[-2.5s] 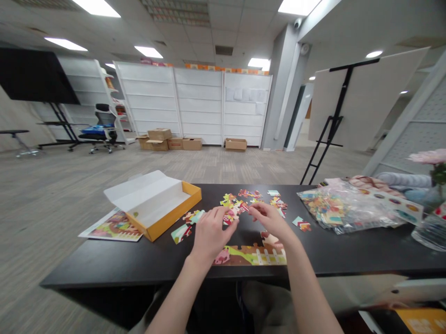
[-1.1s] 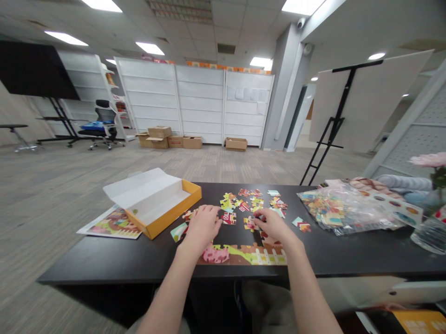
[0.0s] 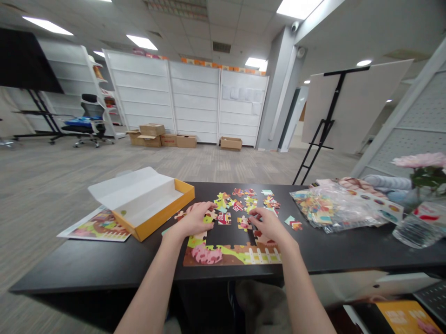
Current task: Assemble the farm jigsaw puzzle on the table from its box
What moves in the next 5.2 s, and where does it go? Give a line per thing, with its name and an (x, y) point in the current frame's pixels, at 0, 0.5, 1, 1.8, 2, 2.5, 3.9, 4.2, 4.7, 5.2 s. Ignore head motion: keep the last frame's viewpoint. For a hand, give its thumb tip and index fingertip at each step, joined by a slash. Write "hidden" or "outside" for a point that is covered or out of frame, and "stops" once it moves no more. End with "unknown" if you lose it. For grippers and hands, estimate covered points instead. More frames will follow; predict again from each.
yellow-green puzzle piece: (208, 217) (217, 213) (247, 235) stops
left hand: (210, 225)/(216, 209) (221, 215)/(222, 206) (244, 233)/(252, 231) (246, 241)/(249, 238) (234, 229)/(235, 228) (235, 232)/(236, 229) (249, 245)/(249, 234) (248, 244)/(248, 235) (189, 222)/(191, 218) (176, 222)/(186, 211)
right hand: (251, 218)/(249, 217) (253, 216)/(250, 217) (254, 218)/(249, 219) (254, 216)/(248, 216) (247, 217)/(246, 220) (242, 221)/(244, 219) (249, 222)/(250, 221) (249, 221)/(250, 220) (247, 218)/(248, 221) (242, 216)/(243, 220)

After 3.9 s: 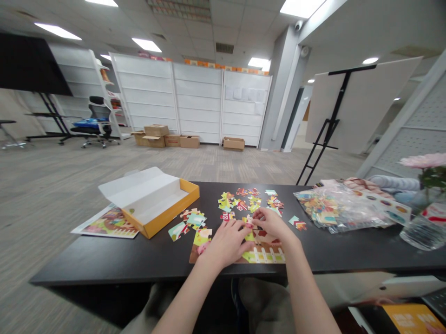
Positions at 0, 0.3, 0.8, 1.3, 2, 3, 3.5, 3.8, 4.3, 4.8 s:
pink and brown cow puzzle piece: (185, 215) (185, 215) hidden hidden (192, 212) (258, 218) (260, 224) stops
left hand: (253, 243)/(254, 233) (253, 243)/(252, 234) (195, 221)/(197, 217) (182, 221)/(191, 210) (190, 215)/(192, 212) (243, 226)/(246, 214) (248, 234)/(250, 232) stops
right hand: (253, 221)/(254, 220) (254, 220)/(254, 219) (251, 218)/(252, 220) (247, 216)/(247, 219) (253, 216)/(254, 220) (265, 214)/(264, 211) (266, 221)/(264, 219) (265, 223)/(263, 219) (266, 225)/(262, 220) (270, 227)/(266, 226)

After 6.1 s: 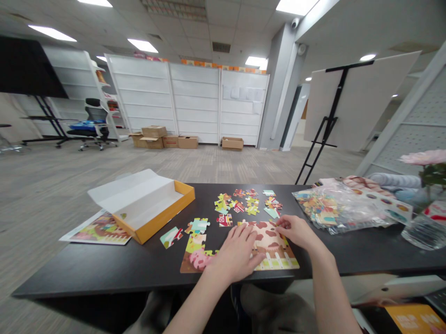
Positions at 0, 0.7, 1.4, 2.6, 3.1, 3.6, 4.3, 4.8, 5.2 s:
red and brown barn roof puzzle piece: (240, 193) (240, 193) (240, 193) (239, 193) (237, 188) (218, 210) (205, 220) (203, 219) (210, 224)
light blue and green puzzle piece: (200, 225) (200, 225) (200, 225) (202, 226) (202, 214) (191, 210) hidden hidden (191, 210)
left hand: (265, 254)/(260, 237) (253, 244)/(252, 228) (230, 239)/(231, 232) (202, 230)/(199, 220) (197, 220)/(199, 214) (209, 217)/(208, 206) (201, 226)/(204, 213) (201, 224)/(202, 217) (213, 227)/(212, 221)
right hand: (277, 228)/(277, 228) (270, 215)/(270, 217) (247, 197)/(246, 200) (242, 192)/(240, 188) (238, 186)/(239, 184) (218, 204)/(219, 203) (228, 224)/(231, 216) (231, 226)/(232, 214) (223, 212)/(221, 208)

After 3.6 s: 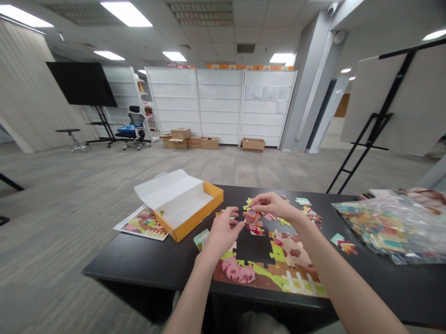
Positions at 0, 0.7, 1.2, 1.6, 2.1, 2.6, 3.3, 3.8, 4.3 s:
red barn door puzzle piece: (257, 230) (256, 228) (256, 228) (255, 224) (248, 220) (237, 221) (236, 227) (239, 228) (240, 228)
red and brown barn roof puzzle piece: (252, 217) (236, 225) (234, 223) (241, 230) (249, 234) (249, 234) (249, 229) (251, 230) (252, 230)
left hand: (240, 222)/(239, 210) (232, 231)/(235, 217) (232, 229)/(233, 222) (244, 234)/(243, 227) (248, 231)/(247, 220) (232, 230)/(236, 215) (233, 232)/(237, 221) (241, 233)/(243, 226) (243, 234)/(241, 227)
right hand: (252, 210)/(251, 209) (260, 232)/(262, 224) (263, 235)/(263, 221) (257, 219)/(252, 214) (250, 217)/(256, 219) (242, 222)/(249, 226) (255, 239)/(256, 227) (258, 240)/(258, 228) (262, 241)/(262, 230)

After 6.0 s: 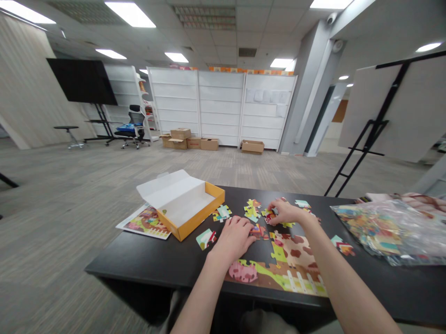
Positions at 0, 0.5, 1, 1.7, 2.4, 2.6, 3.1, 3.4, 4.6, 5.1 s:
red and brown barn roof puzzle piece: (259, 233) (258, 244) (258, 244) (258, 244) (258, 244) (258, 244) (258, 244) (258, 244) (256, 243) (237, 230)
red and white barn puzzle piece: (269, 216) (265, 210) (252, 219) (247, 224) (248, 224) (251, 222) stops
orange and green puzzle piece: (307, 214) (307, 214) (307, 214) (307, 214) (307, 214) (307, 214) (307, 214) (307, 214) (310, 214) (310, 203)
left hand: (255, 237)/(255, 230) (236, 228)/(240, 226) (238, 231)/(236, 232) (240, 230)/(241, 225) (241, 227)/(242, 227) (241, 226)/(243, 227) (241, 226)/(244, 227) (242, 225)/(246, 225) (254, 254)/(256, 240) (233, 238)/(235, 226)
right hand: (270, 224)/(269, 212) (264, 203)/(264, 202) (250, 217)/(258, 215) (250, 226)/(257, 221) (249, 225)/(255, 219) (253, 215)/(258, 217) (297, 192)/(299, 189) (336, 212)/(336, 216) (313, 217)/(313, 214) (312, 202)/(314, 206)

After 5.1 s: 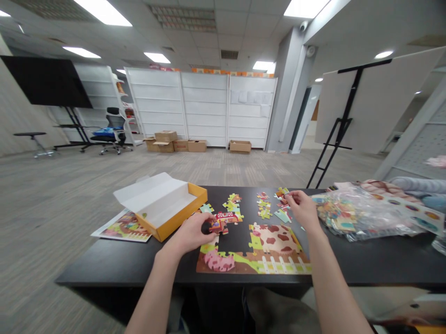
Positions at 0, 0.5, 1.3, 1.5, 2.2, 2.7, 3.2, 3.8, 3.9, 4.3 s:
red and brown barn roof puzzle piece: (218, 225) (220, 227) (232, 233) (233, 233) (233, 233) (233, 233) (232, 232) (229, 226) stops
orange and green puzzle piece: (282, 195) (268, 196) (268, 202) (271, 208) (271, 216) (271, 216) hidden hidden hidden hidden
left hand: (213, 234)/(216, 223) (218, 235)/(221, 230) (226, 231)/(227, 221) (219, 222)/(221, 216) (218, 224)/(219, 218) (216, 224)/(219, 216) (230, 237)/(228, 225) (228, 231)/(228, 226) stops
right hand: (284, 194)/(287, 197) (270, 194)/(273, 199) (271, 199)/(273, 201) (271, 204)/(272, 203) (238, 219)/(235, 220) (240, 221)/(239, 222) (248, 221)/(246, 218) (251, 220)/(243, 215) stops

